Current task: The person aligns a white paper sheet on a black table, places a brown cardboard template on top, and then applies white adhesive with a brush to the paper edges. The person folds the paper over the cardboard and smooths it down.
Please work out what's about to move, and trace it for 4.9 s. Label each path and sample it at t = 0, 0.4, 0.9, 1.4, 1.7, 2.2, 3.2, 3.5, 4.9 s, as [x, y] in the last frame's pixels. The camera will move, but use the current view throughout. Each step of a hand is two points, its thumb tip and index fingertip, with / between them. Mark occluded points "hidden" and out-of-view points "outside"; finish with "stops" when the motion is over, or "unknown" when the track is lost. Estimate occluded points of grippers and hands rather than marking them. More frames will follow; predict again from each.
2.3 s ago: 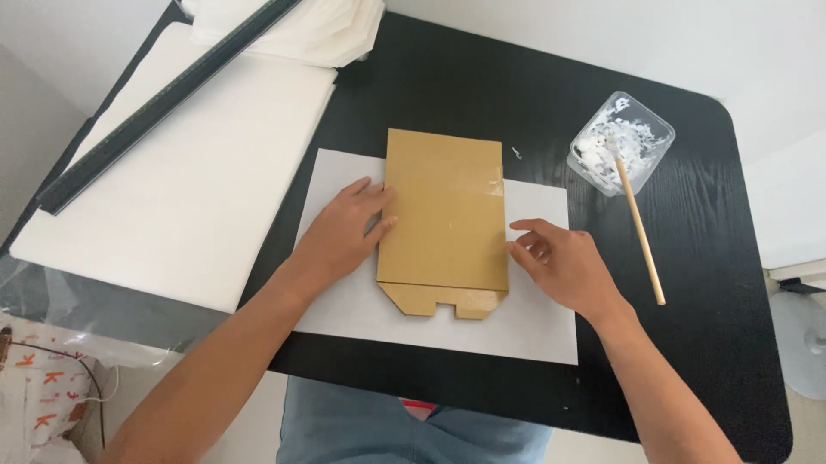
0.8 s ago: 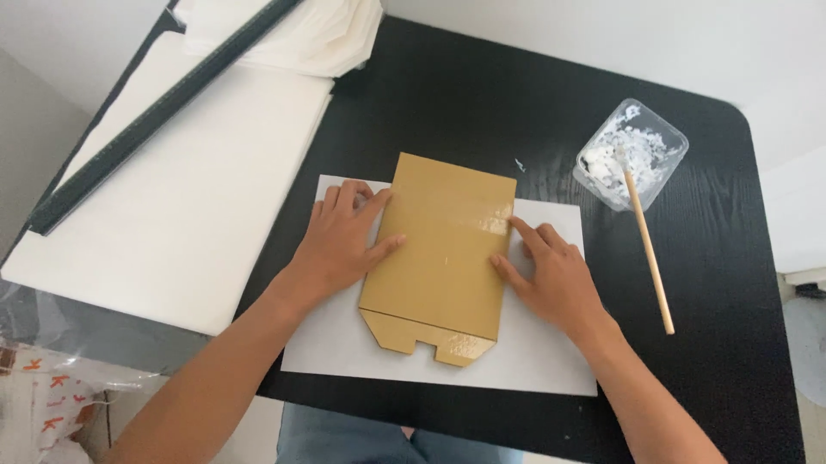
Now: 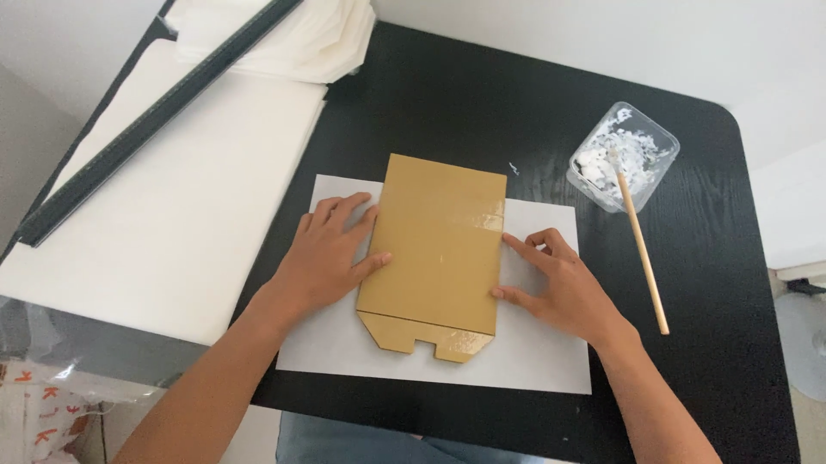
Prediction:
brown cardboard template: [435, 255] [436, 252] [436, 242] [438, 239] [440, 233] stops
left hand: [390, 252]/[375, 214] [363, 241]/[373, 222] [351, 241]/[373, 219] [345, 238]/[372, 223] [348, 242]/[374, 224] stops
right hand: [494, 290]/[508, 241] [501, 272]/[506, 251] stops

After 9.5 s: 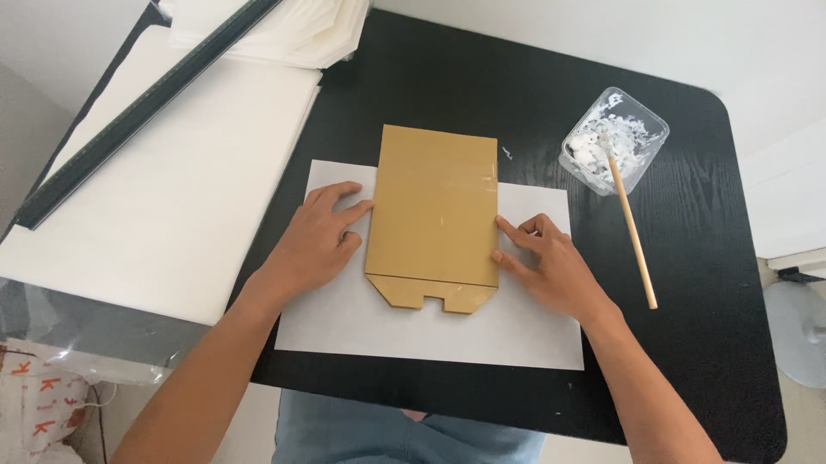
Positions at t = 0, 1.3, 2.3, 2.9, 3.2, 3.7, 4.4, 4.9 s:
left hand: [347, 235]/[371, 204] [351, 214]/[347, 179] [402, 247]/[412, 215] [412, 253]/[416, 213] [413, 252]/[415, 211] [397, 241]/[410, 214] [410, 245]/[420, 224] [415, 245]/[417, 232]
right hand: [496, 254]/[502, 228] [501, 251]/[502, 224] [499, 256]/[502, 230] [491, 255]/[497, 225] [484, 255]/[469, 227] [431, 239]/[427, 204] [452, 232]/[450, 195] [514, 247]/[564, 188]

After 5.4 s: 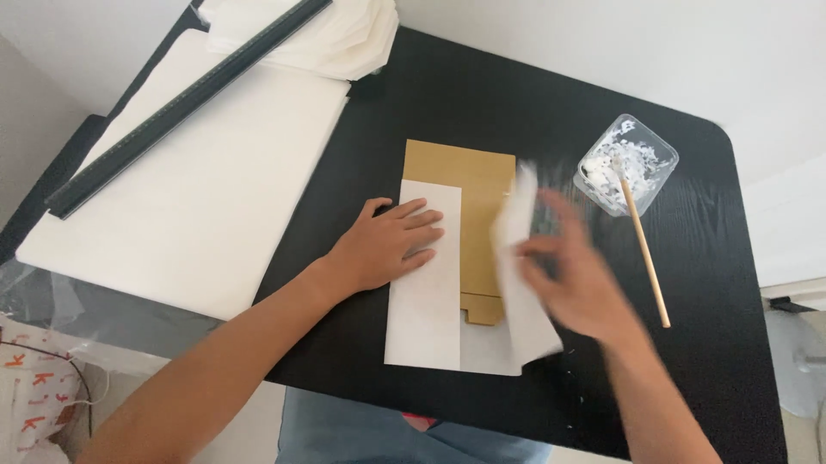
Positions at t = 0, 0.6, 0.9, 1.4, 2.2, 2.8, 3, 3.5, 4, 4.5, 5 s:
left hand: [436, 252]/[437, 240] [432, 251]/[438, 237] [432, 250]/[437, 238] [432, 253]/[440, 239] [426, 250]/[439, 233] [412, 236]/[440, 226] [392, 232]/[422, 218] [345, 368]/[393, 367] [408, 264]/[428, 258] [410, 246]/[440, 248] [408, 245]/[438, 250]
right hand: [534, 265]/[551, 198] [485, 261]/[491, 210] [458, 273]/[458, 220] [473, 266]/[471, 212] [434, 398]/[418, 335] [438, 253]/[438, 213] [438, 252]/[439, 213] [440, 256]/[437, 213] [437, 257]/[435, 217] [520, 249]/[546, 215] [543, 273]/[587, 242]

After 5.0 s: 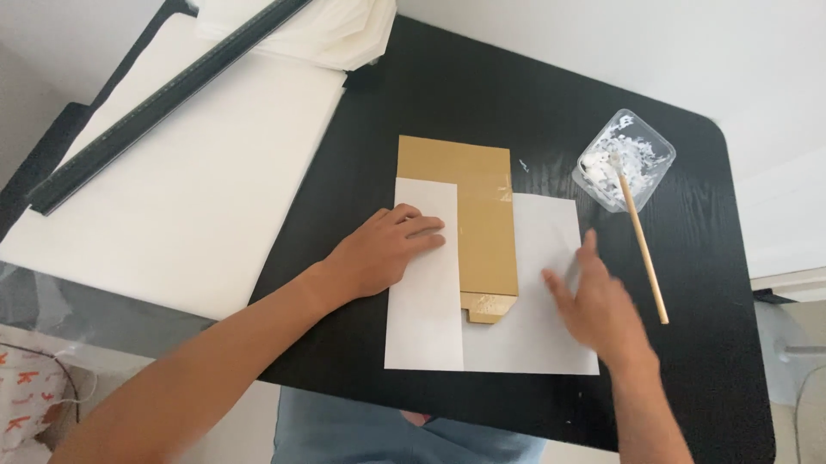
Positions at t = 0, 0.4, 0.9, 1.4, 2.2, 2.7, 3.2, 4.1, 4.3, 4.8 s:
brown cardboard template: [465, 227] [465, 227] [465, 227] [465, 227] [464, 173] stops
left hand: [406, 242]/[436, 246] [405, 246]/[439, 241] [417, 240]/[436, 248] [419, 241]/[436, 243] [433, 261]/[447, 240] [428, 267]/[465, 253] [440, 284]/[461, 263] [436, 302]/[465, 278] [430, 285]/[452, 278] [421, 257]/[436, 257]
right hand: [542, 270]/[585, 239] [582, 302]/[659, 249] [485, 305]/[492, 301] [437, 311]/[448, 299] [472, 276]/[460, 250] [478, 276]/[461, 245] [482, 274]/[469, 232] [466, 274]/[446, 240] [468, 275]/[446, 233] [470, 274]/[439, 245]

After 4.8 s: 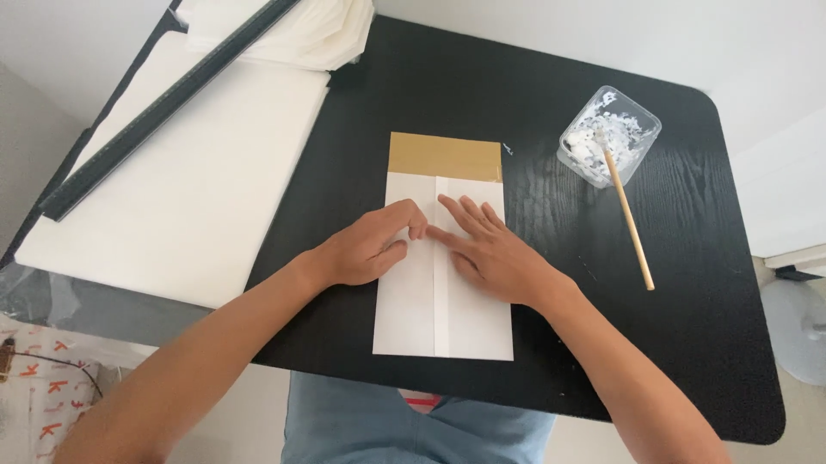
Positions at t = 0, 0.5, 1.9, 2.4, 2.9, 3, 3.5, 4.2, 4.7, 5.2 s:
brown cardboard template: [445, 157] [445, 157] [445, 160] [456, 164] [428, 164] [410, 169] [376, 181] [401, 191] [429, 239] [429, 239]
white paper sheet: [443, 264] [443, 266] [443, 265] [437, 269] [441, 276] [434, 280] [420, 291] [429, 298] [442, 314] [442, 314]
wooden-handled glue brush: [626, 210] [626, 210] [626, 210] [626, 210] [626, 210] [626, 210] [626, 210] [626, 210] [666, 190] [747, 168]
left hand: [404, 238]/[418, 237] [394, 228]/[408, 229] [424, 246]/[441, 238] [417, 247]/[436, 242] [419, 254]/[437, 242] [412, 260]/[431, 244] [385, 271]/[417, 246] [450, 253]/[462, 245] [527, 190]/[533, 197] [560, 136]/[553, 130]
right hand: [455, 254]/[425, 229] [458, 256]/[422, 232] [492, 215]/[511, 166] [478, 328]/[535, 237] [481, 353]/[501, 263] [467, 339]/[486, 259] [488, 342]/[494, 337] [743, 268]/[759, 249] [661, 191]/[658, 183] [747, 160]/[733, 166]

